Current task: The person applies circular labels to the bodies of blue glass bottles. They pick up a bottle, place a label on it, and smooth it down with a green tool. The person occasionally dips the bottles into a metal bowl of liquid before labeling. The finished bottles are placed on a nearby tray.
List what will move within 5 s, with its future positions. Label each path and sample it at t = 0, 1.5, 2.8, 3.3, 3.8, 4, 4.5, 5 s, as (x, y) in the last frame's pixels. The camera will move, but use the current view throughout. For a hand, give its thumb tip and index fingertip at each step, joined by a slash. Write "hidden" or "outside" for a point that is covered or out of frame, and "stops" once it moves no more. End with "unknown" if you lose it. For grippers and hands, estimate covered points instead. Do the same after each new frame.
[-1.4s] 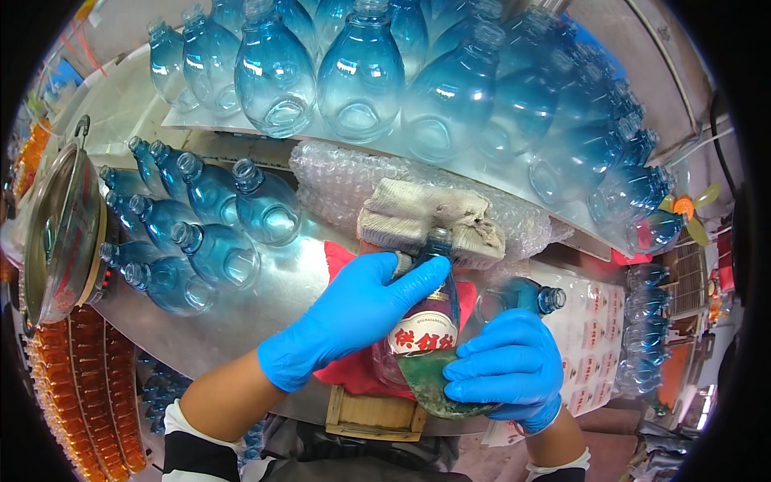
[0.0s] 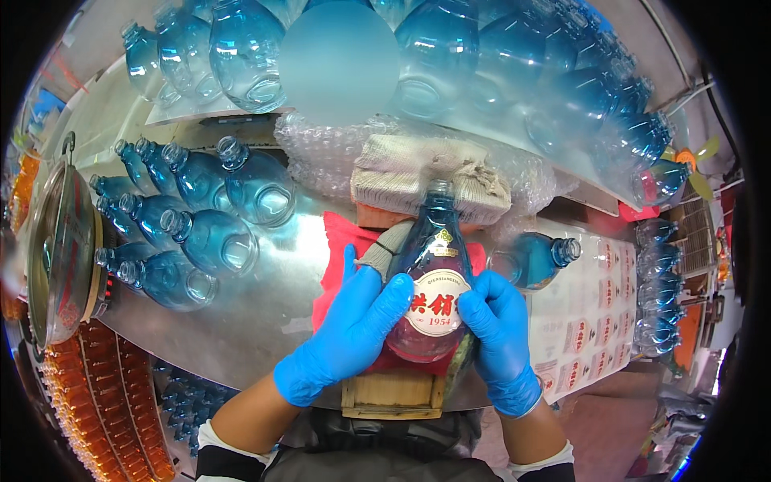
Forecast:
blue glass bottle with round label: (431, 283) (413, 273) (432, 270) (432, 274) (427, 271) (422, 268) (434, 279) (430, 273)
green squeegee: (460, 359) (463, 361) (447, 384) (471, 377) (470, 368) (466, 360) (440, 364) (475, 373)
left hand: (409, 280)/(407, 230) (364, 270)/(383, 265) (411, 315)/(391, 219) (421, 331)/(392, 221) (405, 327)/(386, 225) (407, 353)/(380, 230) (433, 348)/(374, 237) (409, 347)/(412, 301)
right hand: (459, 293)/(470, 309) (456, 273)/(450, 299) (423, 324)/(465, 313) (445, 311)/(464, 315) (444, 320)/(459, 306) (463, 306)/(458, 298) (456, 388)/(432, 391) (480, 391)/(474, 392)

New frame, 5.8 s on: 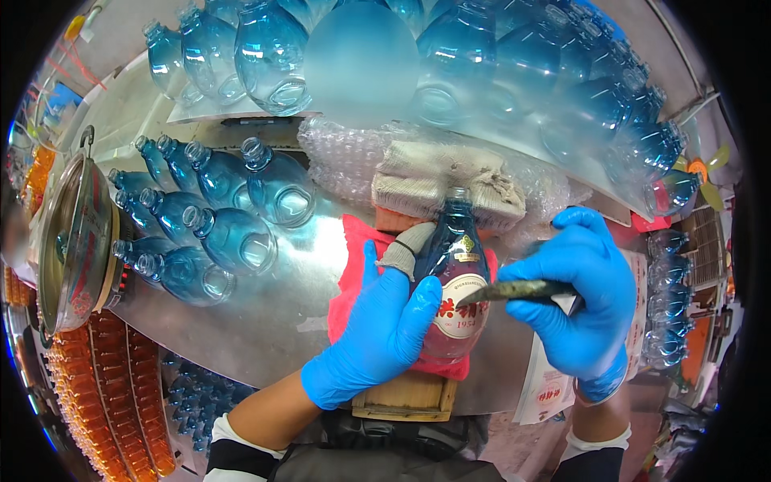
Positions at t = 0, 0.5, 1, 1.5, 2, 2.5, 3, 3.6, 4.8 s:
blue glass bottle with round label: (453, 287) (455, 305) (445, 281) (449, 274) (440, 269) (434, 271) (421, 280) (428, 281) (445, 292)
green squeegee: (516, 292) (461, 251) (512, 320) (446, 362) (488, 355) (484, 349) (491, 333) (501, 335) (500, 252)
left hand: (435, 284)/(425, 232) (421, 273)/(434, 234) (428, 348)/(425, 289) (438, 341)/(395, 260) (426, 332)/(401, 259) (430, 338)/(388, 252) (412, 336)/(393, 264) (415, 349)/(435, 285) (444, 366)/(420, 248)
right hand: (503, 311)/(515, 281) (461, 278)/(450, 244) (507, 334)/(514, 306) (458, 383)/(437, 385) (506, 363)/(500, 373) (495, 362)/(494, 367) (496, 325)/(516, 307) (509, 327)/(525, 304) (493, 259)/(490, 213)

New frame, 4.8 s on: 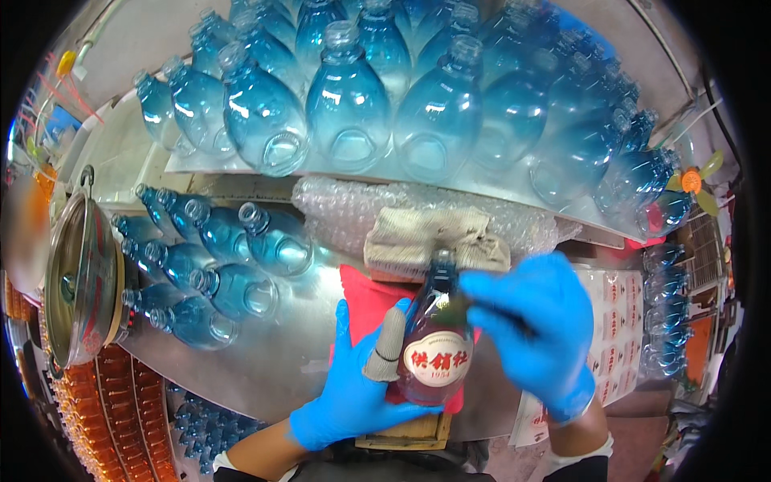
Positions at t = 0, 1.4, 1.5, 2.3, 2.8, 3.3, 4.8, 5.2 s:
blue glass bottle with round label: (436, 339) (429, 323) (430, 323) (421, 334) (580, 459) (545, 452) hidden hidden
green squeegee: (482, 313) (473, 384) (478, 388) (526, 386) outside (531, 470) hidden hidden
blue glass bottle: (69, 287) (69, 287) (69, 287) (69, 287) (69, 287) (69, 287) (69, 287) (102, 263)
left hand: (437, 402)/(412, 302) (413, 387)/(397, 348) (421, 396)/(406, 357) (383, 316)/(420, 292) (451, 429)/(462, 357) (542, 390)/(594, 345) (58, 278)/(61, 269) (106, 286)/(102, 251)
right hand: (477, 317)/(472, 282) (481, 398)/(482, 406) (484, 399)/(485, 408) (501, 286)/(488, 286) (592, 458)/(597, 423) (552, 452)/(553, 454) unknown

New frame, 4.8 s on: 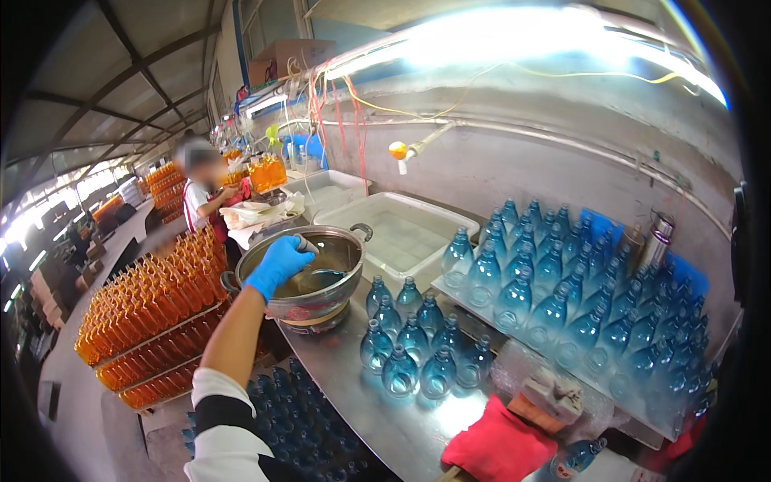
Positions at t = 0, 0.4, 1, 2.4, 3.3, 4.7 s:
green squeegee: hidden hidden (412, 364) hidden (346, 280) outside
blue glass bottle: (323, 277) (342, 284) (332, 267) (272, 268) (243, 281) (516, 442)
blue glass bottle: (376, 347) (376, 347) (377, 344) (291, 268) stops
blue glass bottle: (387, 318) (387, 318) (387, 318) (387, 318) (314, 258) (349, 261)
left hand: (318, 260)/(321, 258) (332, 297)/(342, 277) (333, 289)/(334, 258) (263, 260)/(292, 263) (236, 275)/(271, 275) (517, 431)/(528, 409)

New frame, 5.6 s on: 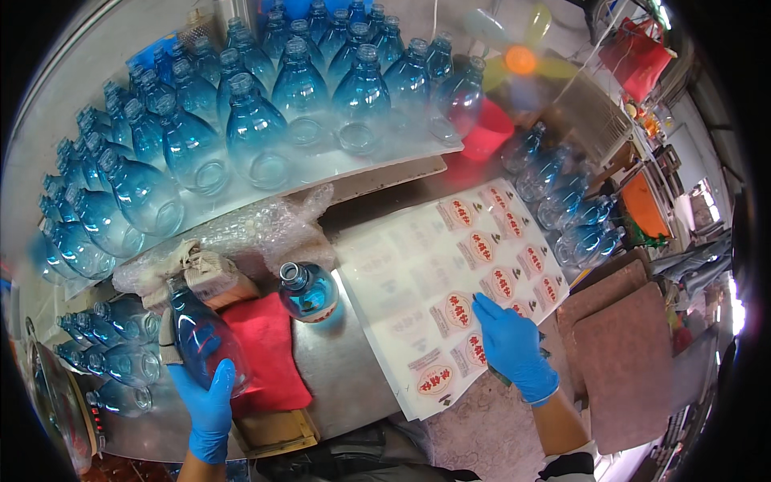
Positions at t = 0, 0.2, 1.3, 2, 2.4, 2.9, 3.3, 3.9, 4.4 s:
green squeegee: hidden hidden (460, 233) (456, 256) (318, 402) (260, 369) (285, 428) (287, 421) (297, 405)
blue glass bottle: (205, 340) (207, 341) (208, 343) (210, 343) (218, 338) stops
round white and red label: (458, 213) (458, 213) (432, 217) (431, 227) (269, 398) (216, 361) (224, 361) (222, 356) (217, 351)
left hand: (224, 365)/(172, 320) (225, 363)/(169, 319) (235, 366)/(176, 315) (244, 377)/(186, 309) (212, 350)/(198, 305) (233, 381)/(199, 313) (204, 337)/(214, 305) (203, 326)/(213, 308) (194, 361)/(197, 312)
right hand: (493, 328)/(480, 307) (479, 285)/(451, 264) (423, 232)/(430, 202) (438, 221)/(437, 217) (269, 373)/(270, 361) (206, 319)/(223, 311) (242, 380)/(271, 369) (247, 380)/(266, 366) (254, 361)/(260, 356)

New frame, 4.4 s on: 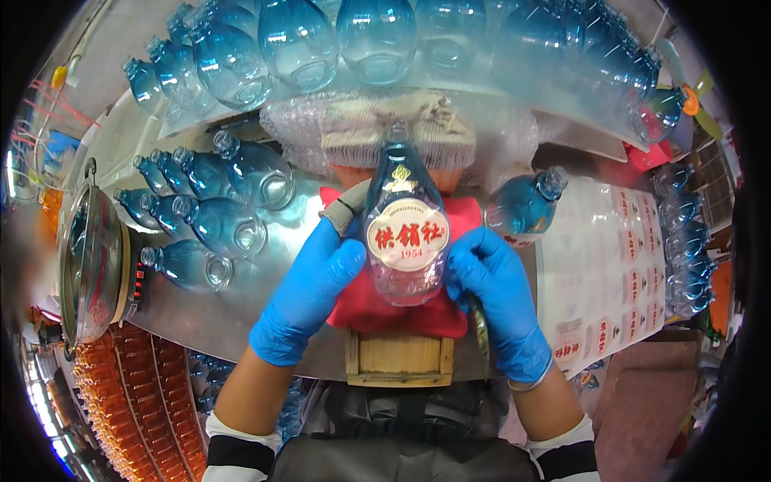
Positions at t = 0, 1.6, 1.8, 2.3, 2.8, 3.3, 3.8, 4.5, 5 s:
green squeegee: (479, 331) (468, 328) (471, 331) (467, 330) (484, 297) (473, 285) (405, 323) (477, 303) (447, 297)
left hand: (375, 237)/(377, 183) (387, 273)/(373, 185) (386, 274)/(372, 186) (386, 275)/(372, 189) (400, 281)/(373, 187) (405, 280)/(367, 187) (377, 237)/(371, 185) (394, 287)/(368, 196) (380, 286)/(368, 198)
right hand: (448, 263)/(453, 260) (437, 266)/(455, 253) (436, 269)/(454, 253) (432, 276)/(455, 255) (494, 288)/(496, 267) (485, 264)/(492, 268) (426, 350)/(401, 336) (487, 319)/(478, 318) (468, 320)/(443, 332)

